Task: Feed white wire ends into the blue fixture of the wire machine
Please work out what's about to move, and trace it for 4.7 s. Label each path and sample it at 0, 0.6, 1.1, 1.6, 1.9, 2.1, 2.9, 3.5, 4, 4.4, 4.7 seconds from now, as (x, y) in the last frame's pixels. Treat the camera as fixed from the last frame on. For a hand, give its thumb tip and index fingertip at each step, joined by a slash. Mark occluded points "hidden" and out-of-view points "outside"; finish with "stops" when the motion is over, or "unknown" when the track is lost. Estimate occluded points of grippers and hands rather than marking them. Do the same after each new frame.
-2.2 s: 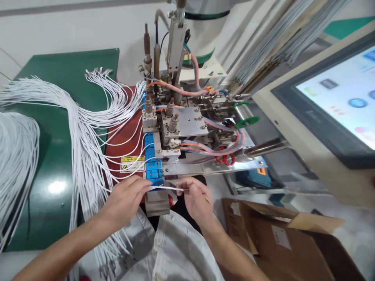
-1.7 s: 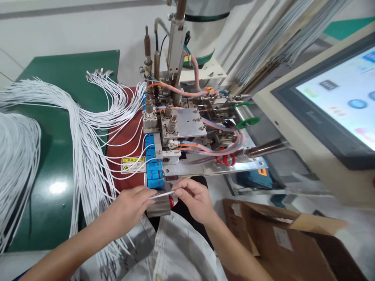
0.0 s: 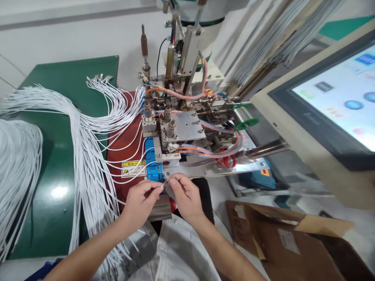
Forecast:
white wire: (141, 198) (140, 200) (139, 199) (139, 199) (140, 199) (140, 200) (140, 198) (139, 185) (138, 184) (137, 184) (134, 177)
left hand: (160, 188)/(163, 189) (159, 188)/(163, 189) (160, 188)/(163, 189) (157, 188)/(161, 189) (160, 194)/(159, 197) (162, 190)/(160, 192) (161, 189)/(161, 180) (149, 180)/(153, 180) (148, 180)/(154, 182) (148, 182)/(153, 178) (133, 226)/(131, 233)
right hand: (172, 180)/(168, 184) (168, 185)/(166, 188) (167, 185)/(164, 189) (164, 185)/(163, 190) (162, 188)/(163, 194) (165, 186)/(165, 194) (168, 188)/(166, 189) (169, 179)/(167, 182) (167, 172)/(168, 183) (172, 169)/(171, 180) (187, 169)/(182, 180)

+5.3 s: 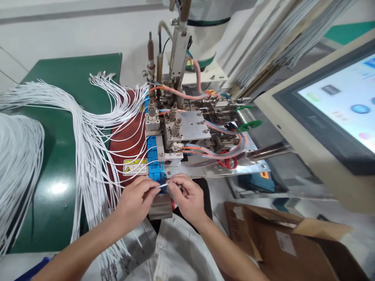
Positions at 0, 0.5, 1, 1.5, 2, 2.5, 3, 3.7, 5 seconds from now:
white wire: (146, 190) (123, 235) hidden hidden hidden hidden hidden hidden hidden
long bundle of white wires: (87, 148) (87, 148) (86, 158) (89, 149) stops
white wire: hidden hidden hidden hidden (139, 208) (145, 195) (144, 193) stops
left hand: (156, 189)/(160, 188) (137, 247)/(145, 251) (103, 202)/(83, 185) (97, 210)/(90, 193) (144, 210)/(144, 211) (170, 192)/(173, 193) (165, 188)/(169, 194) (162, 187)/(166, 191) (159, 188)/(163, 191)
right hand: (170, 183)/(167, 187) (159, 223)/(147, 218) (117, 225)/(112, 230) (150, 215)/(148, 207) (186, 196)/(177, 198) (175, 192)/(170, 194) (173, 185)/(169, 187) (169, 185)/(168, 191) (168, 185)/(167, 190)

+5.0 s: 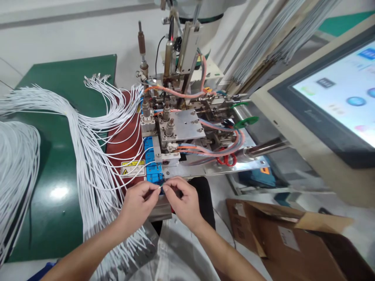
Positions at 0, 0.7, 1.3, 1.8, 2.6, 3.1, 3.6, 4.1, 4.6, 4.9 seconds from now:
white wire: (139, 195) (136, 183) (136, 182) (135, 182) (132, 178) stops
left hand: (157, 189)/(161, 193) (148, 179)/(152, 183) (144, 180)/(151, 181) (145, 183)/(151, 183) (150, 198)/(152, 198) (159, 188)/(165, 189) (158, 187)/(162, 189) (156, 188)/(161, 187) (157, 191)/(161, 199) (156, 187)/(159, 188)
right hand: (166, 186)/(165, 192) (169, 178)/(168, 183) (169, 176)/(169, 183) (166, 172)/(169, 183) (184, 186)/(173, 192) (171, 184)/(166, 184) (166, 184)/(164, 189) (164, 184)/(163, 189) (163, 186)/(162, 192) (165, 182)/(163, 190)

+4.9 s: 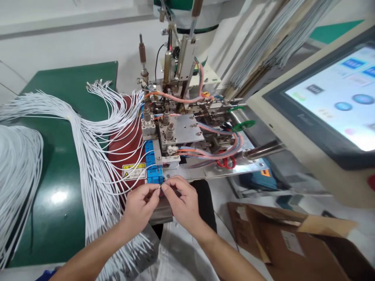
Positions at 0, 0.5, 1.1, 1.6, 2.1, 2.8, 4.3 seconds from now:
white wire: (141, 201) (141, 200) (139, 189) (137, 187) (137, 187) (135, 178) (135, 178)
left hand: (157, 190)/(160, 190) (159, 192)/(163, 182) (149, 187)/(156, 186) (147, 183)/(153, 184) (147, 187)/(153, 185) (133, 222)/(129, 227) (164, 196)/(165, 202)
right hand: (166, 184)/(164, 192) (165, 185)/(165, 189) (169, 180)/(168, 184) (168, 177)/(169, 183) (167, 174)/(170, 186) (185, 172)/(181, 183) (168, 190)/(166, 198)

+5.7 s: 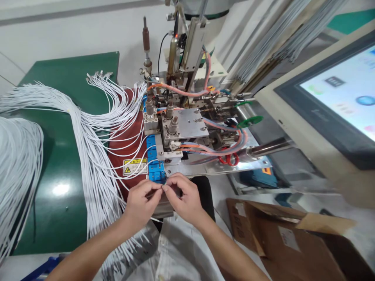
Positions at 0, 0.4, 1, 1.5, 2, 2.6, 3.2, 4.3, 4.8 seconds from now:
white wire: (143, 197) (143, 196) (142, 195) (140, 184) (139, 182) (139, 181) (136, 175) stops
white wire: hidden hidden hidden hidden hidden hidden (144, 202) (144, 190) (144, 191)
left hand: (159, 188)/(163, 192) (160, 188)/(162, 191) (161, 186)/(162, 180) (150, 179)/(154, 179) (150, 178)/(156, 179) (149, 180)/(155, 178) (154, 202)/(154, 203) (164, 184)/(168, 185) (161, 184)/(164, 185)
right hand: (167, 185)/(167, 191) (167, 184)/(166, 192) (167, 183)/(167, 187) (169, 176)/(169, 180) (170, 172)/(170, 179) (172, 167)/(172, 177) (191, 175)/(180, 183) (172, 182)/(170, 184) (169, 182)/(168, 186)

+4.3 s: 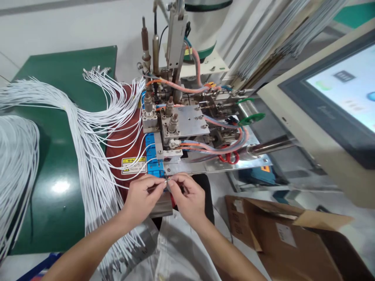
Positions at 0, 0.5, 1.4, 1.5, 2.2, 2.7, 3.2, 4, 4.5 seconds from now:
white wire: (142, 190) (142, 190) (142, 193) (142, 193) (142, 192) (142, 193) (142, 190) (138, 181) (138, 180)
left hand: (163, 183)/(167, 184) (160, 183)/(163, 184) (160, 185)/(162, 187) (160, 187)/(163, 188) (160, 185)/(161, 181) (160, 186)/(165, 175) (157, 185)/(158, 175) (147, 177)/(154, 177) (147, 178)/(154, 178)
right hand: (171, 181)/(169, 184) (168, 182)/(167, 185) (166, 183)/(166, 187) (167, 182)/(166, 187) (167, 180)/(166, 183) (165, 181)/(165, 185) (169, 179)/(167, 183) (168, 171)/(167, 178) (169, 173)/(167, 177)

